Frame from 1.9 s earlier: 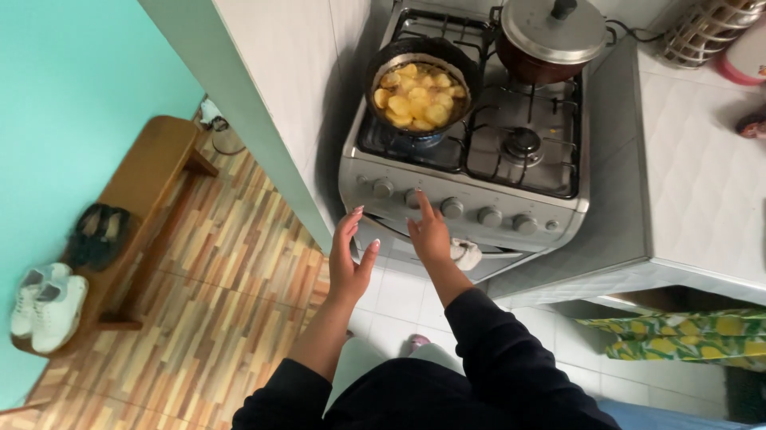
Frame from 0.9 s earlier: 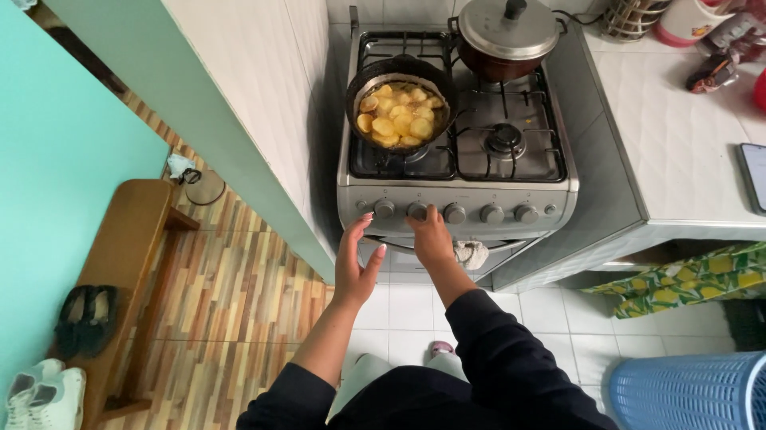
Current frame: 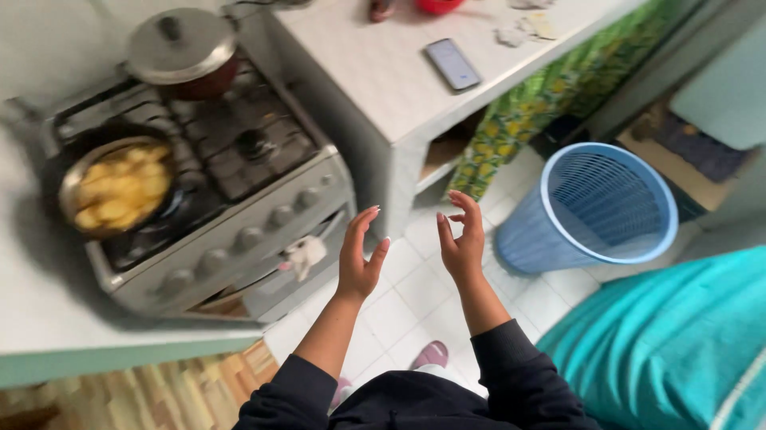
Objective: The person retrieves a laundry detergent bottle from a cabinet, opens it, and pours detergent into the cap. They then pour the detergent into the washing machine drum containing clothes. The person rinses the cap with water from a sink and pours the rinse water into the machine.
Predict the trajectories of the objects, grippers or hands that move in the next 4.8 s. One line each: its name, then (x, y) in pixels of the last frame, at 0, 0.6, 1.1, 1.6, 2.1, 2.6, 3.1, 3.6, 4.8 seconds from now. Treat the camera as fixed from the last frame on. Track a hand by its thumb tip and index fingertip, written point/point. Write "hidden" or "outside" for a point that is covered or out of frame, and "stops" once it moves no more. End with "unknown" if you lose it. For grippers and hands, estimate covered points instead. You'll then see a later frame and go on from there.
left hand: (387, 240)/(377, 213) (489, 189)/(480, 161) (276, 268)/(259, 253) (148, 314)/(113, 306) (147, 302)/(115, 291) (146, 305)/(112, 293) (141, 306)/(108, 296) stops
right hand: (441, 214)/(454, 193) (532, 191)/(552, 168) (331, 249)/(326, 224) (241, 277)/(216, 252) (236, 264)/(223, 253) (226, 264)/(229, 250) (217, 258)/(236, 245) (217, 255)/(240, 242) (218, 256)/(240, 239)

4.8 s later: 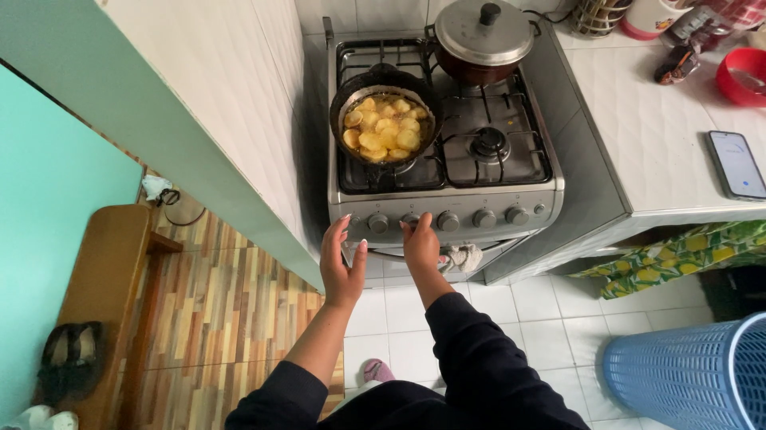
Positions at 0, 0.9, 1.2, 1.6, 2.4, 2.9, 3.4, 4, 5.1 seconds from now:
left hand: (363, 241)/(348, 218) (364, 259)/(357, 220) (357, 257)/(357, 218) (355, 259)/(356, 219) (369, 237)/(356, 208) (369, 237)/(354, 208) (404, 240)/(396, 211) (635, 302)/(647, 270) outside
right hand: (399, 223)/(422, 219) (399, 224)/(420, 225) (399, 224)/(421, 221) (400, 226)/(423, 220) (399, 224)/(419, 223) (399, 223)/(420, 222) (421, 225)/(444, 223) (683, 305)/(710, 307) outside

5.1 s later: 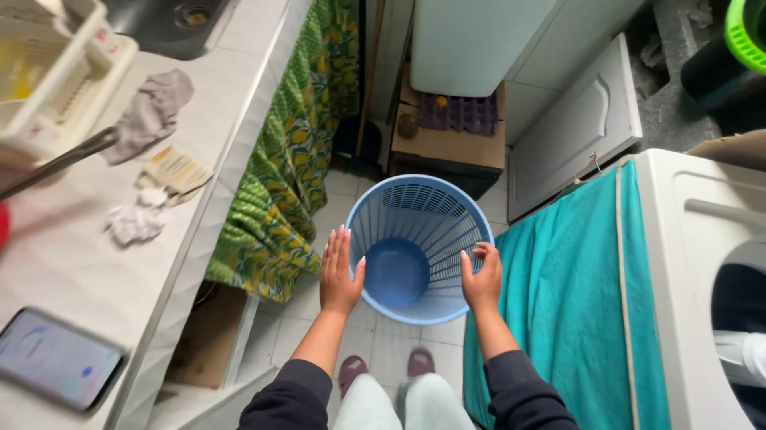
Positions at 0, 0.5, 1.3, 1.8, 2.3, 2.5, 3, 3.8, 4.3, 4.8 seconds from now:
blue plastic laundry basket: (413, 253) (407, 265) (372, 295) (337, 355) outside outside outside outside outside outside
left hand: (365, 257)/(349, 232) (352, 258)/(330, 242) (312, 368)/(299, 376) outside outside outside outside outside outside unknown
right hand: (464, 252)/(478, 245) (478, 261)/(497, 248) (431, 235)/(430, 214) (372, 277)/(364, 268) (302, 355)/(285, 337) (278, 411)/(249, 399) outside outside outside unknown

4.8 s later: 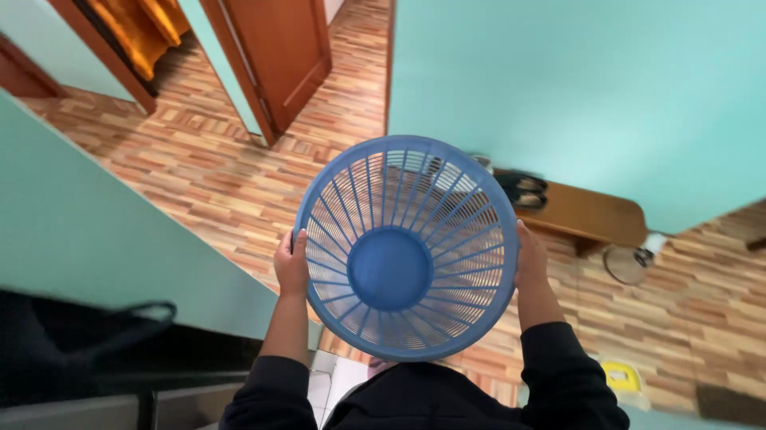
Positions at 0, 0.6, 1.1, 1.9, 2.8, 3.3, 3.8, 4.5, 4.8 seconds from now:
blue plastic laundry basket: (401, 252) (358, 161) (317, 100) (288, 46) outside outside outside outside (440, 2)
left hand: (307, 232)/(297, 225) (266, 164)/(262, 168) (229, 101)/(228, 111) (222, 26)/(211, 38) outside outside outside outside outside/(442, 5)
right hand: (516, 217)/(510, 228) (443, 108)/(444, 114) (391, 51)/(393, 60) (363, 35)/(368, 32) (404, 6)/(409, 3) outside outside/(465, 8) outside/(455, 32) (458, 47)/(453, 67)

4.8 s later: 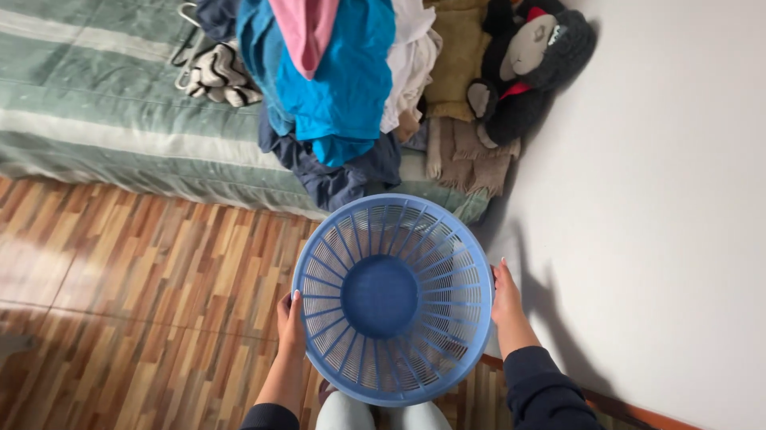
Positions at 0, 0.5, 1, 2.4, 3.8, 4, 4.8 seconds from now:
blue plastic laundry basket: (389, 299) (393, 279) (390, 276) (459, 352) hidden hidden hidden
left hand: (299, 287)/(294, 289) (315, 264)/(307, 265) (314, 258)/(306, 257) outside outside outside outside
right hand: (504, 261)/(488, 266) (490, 258)/(482, 266) (475, 258)/(478, 255) outside outside outside outside

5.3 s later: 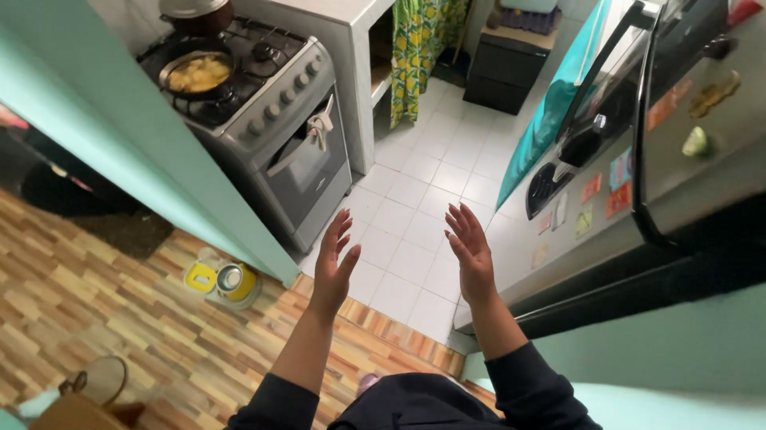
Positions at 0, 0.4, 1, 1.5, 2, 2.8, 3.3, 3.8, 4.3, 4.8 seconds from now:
left hand: (359, 247)/(343, 213) (360, 167)/(348, 144) (402, 68)/(394, 52) outside outside outside outside outside outside outside
right hand: (452, 236)/(463, 204) (442, 169)/(455, 147) (461, 75)/(475, 56) (476, 21)/(493, 7) outside outside outside outside outside outside

